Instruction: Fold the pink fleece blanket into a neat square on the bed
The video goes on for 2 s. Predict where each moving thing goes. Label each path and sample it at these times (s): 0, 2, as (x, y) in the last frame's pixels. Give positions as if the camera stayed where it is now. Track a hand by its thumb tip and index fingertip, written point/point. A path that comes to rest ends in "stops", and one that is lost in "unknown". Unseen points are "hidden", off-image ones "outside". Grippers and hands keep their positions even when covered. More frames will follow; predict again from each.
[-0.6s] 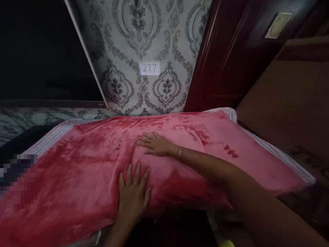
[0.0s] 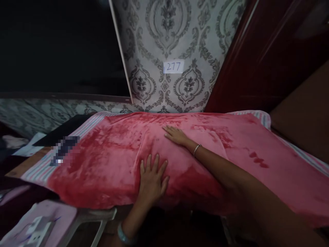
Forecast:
right hand: (164, 135)/(162, 128) (236, 172)/(226, 167)

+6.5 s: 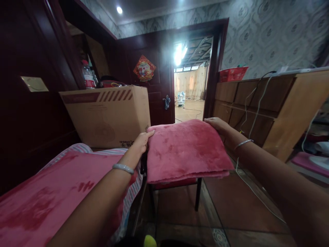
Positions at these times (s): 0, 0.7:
left hand: (158, 132)/(154, 134) (150, 140)/(147, 138)
right hand: (203, 121)/(202, 126) (194, 114)/(191, 111)

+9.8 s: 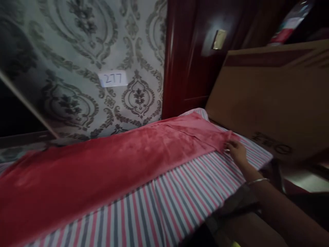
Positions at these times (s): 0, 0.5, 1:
long pink fleece blanket: (105, 168) (131, 160) (154, 152)

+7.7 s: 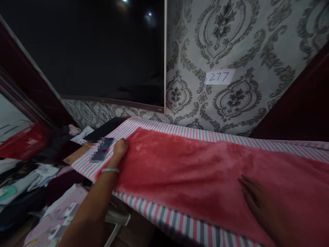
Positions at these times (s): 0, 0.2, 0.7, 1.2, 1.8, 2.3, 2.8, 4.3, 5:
long pink fleece blanket: (218, 178) (216, 178) (216, 176) (213, 175) (217, 176) (237, 186) (240, 192) (226, 178) (214, 175)
left hand: (126, 142)/(126, 144) (126, 143)/(126, 145) (138, 133)/(137, 134) (134, 133)/(133, 135) (135, 134)/(134, 136) (136, 132)/(133, 133) unknown
right hand: (244, 189)/(238, 180) (244, 189)/(238, 180) (245, 191)/(239, 181) (243, 194)/(238, 178) (246, 189)/(240, 181) (217, 143)/(214, 139) (212, 143)/(210, 142) (219, 136)/(219, 138) (203, 137)/(200, 133)

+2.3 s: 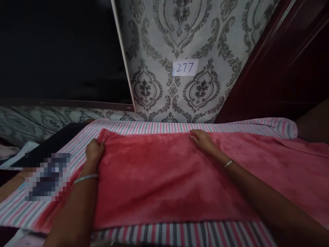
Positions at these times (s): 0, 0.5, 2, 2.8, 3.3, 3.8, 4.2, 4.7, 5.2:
long pink fleece blanket: (213, 177) (215, 177) (204, 172) (193, 171) (189, 171) (189, 171) (189, 171) hidden hidden
right hand: (191, 136)/(188, 132) (187, 137)/(186, 136) (192, 129)/(192, 131) (178, 132)/(176, 128) (159, 164)/(154, 152) (185, 196)/(177, 180) (220, 212)/(209, 191) (218, 201)/(198, 186) (205, 207)/(192, 194)

